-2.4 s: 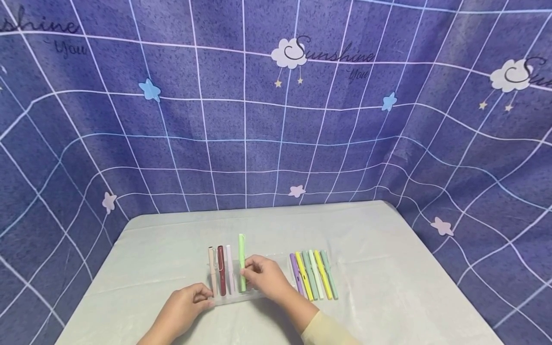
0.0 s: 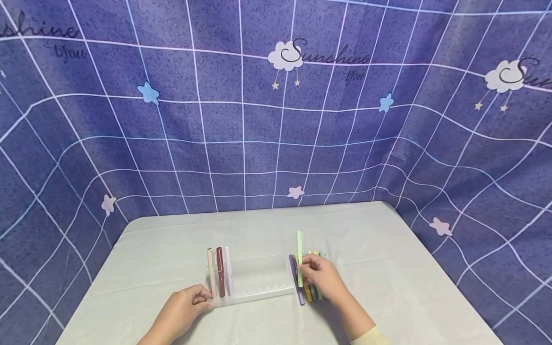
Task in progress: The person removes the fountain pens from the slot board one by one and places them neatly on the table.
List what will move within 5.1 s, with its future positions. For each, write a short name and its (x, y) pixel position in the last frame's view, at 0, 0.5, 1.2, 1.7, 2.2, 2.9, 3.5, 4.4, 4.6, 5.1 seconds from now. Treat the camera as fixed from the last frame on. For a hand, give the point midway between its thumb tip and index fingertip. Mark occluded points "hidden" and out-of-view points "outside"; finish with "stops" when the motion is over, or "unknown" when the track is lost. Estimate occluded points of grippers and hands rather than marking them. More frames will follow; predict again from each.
light green fountain pen: (299, 258) (319, 258) (334, 270) stops
pale lavender fountain pen: (229, 271) (229, 271) (229, 271) (229, 271) (229, 271) (229, 271) (229, 271) (230, 268) (230, 269) (244, 269)
right hand: (293, 265) (312, 265) (330, 277) (330, 279) (324, 266) (261, 273) (228, 278) (224, 278) (225, 279) (237, 279)

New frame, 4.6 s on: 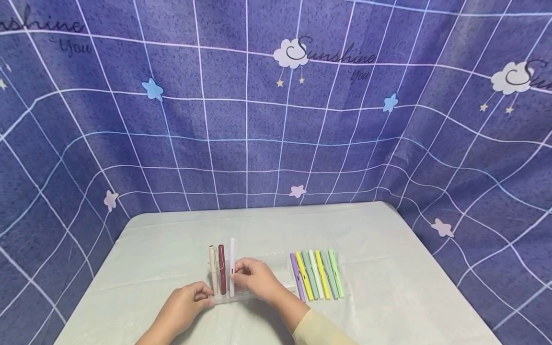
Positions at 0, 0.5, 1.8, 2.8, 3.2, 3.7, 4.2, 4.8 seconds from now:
pale lavender fountain pen: (232, 266) (246, 267) (276, 266) (305, 261) (315, 261) (330, 262) (345, 267) (344, 274)
right hand: (226, 277) (239, 276) (268, 273) (296, 267) (306, 267) (321, 266) (336, 272) (338, 277)

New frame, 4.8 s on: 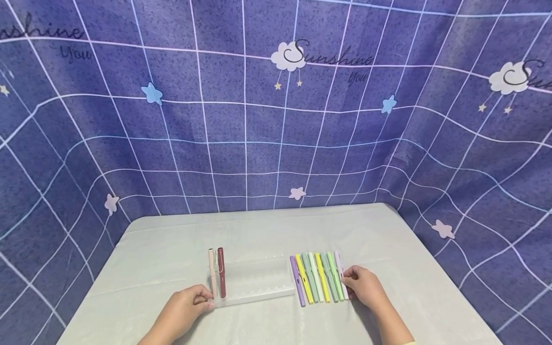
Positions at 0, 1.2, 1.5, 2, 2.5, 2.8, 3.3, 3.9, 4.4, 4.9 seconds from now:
dark red fountain pen: (222, 272) (222, 272) (222, 272) (222, 272) (222, 272) (222, 271) (221, 271) (227, 267) (241, 271) (254, 270)
right hand: (338, 279) (300, 265) (271, 269) (236, 277) (220, 281) (216, 284) (215, 283) (219, 275) (233, 278) (246, 277)

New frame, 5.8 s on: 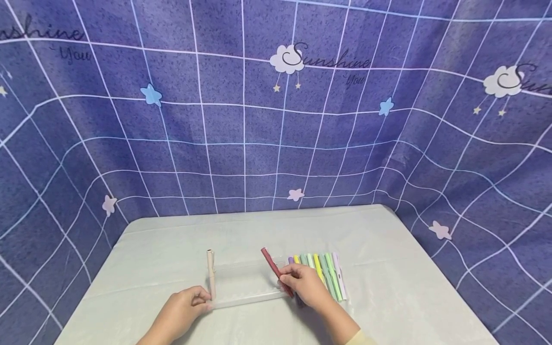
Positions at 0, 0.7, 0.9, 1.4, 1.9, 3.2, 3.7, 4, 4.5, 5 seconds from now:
dark red fountain pen: (277, 272) (297, 263) (306, 263) (333, 264) (350, 273) (346, 276) stops
right hand: (273, 276) (293, 268) (301, 268) (327, 267) (345, 276) (334, 261) (280, 268) (249, 277) (222, 282) (207, 283)

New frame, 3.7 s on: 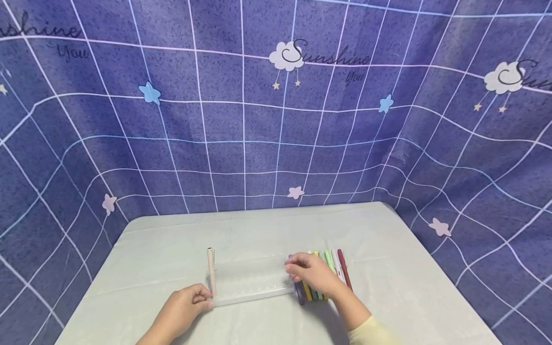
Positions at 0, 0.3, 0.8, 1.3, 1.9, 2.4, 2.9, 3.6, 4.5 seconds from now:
beige fountain pen: (211, 272) (211, 272) (211, 272) (211, 272) (211, 272) (218, 267) (233, 271) (254, 267) (280, 266)
right hand: (280, 266) (249, 275) (222, 280) (208, 281) (206, 284) (211, 276) (224, 278) (247, 274) (272, 272)

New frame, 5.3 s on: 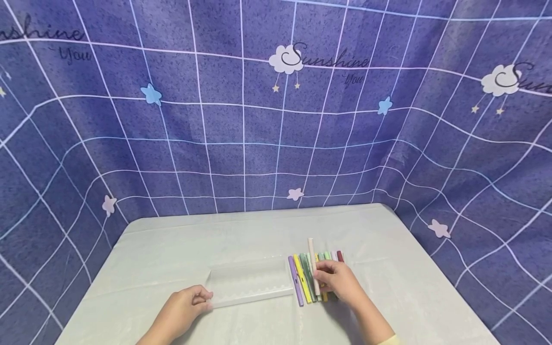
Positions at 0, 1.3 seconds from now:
beige fountain pen: (314, 266) (352, 275)
right hand: (307, 270) (347, 278)

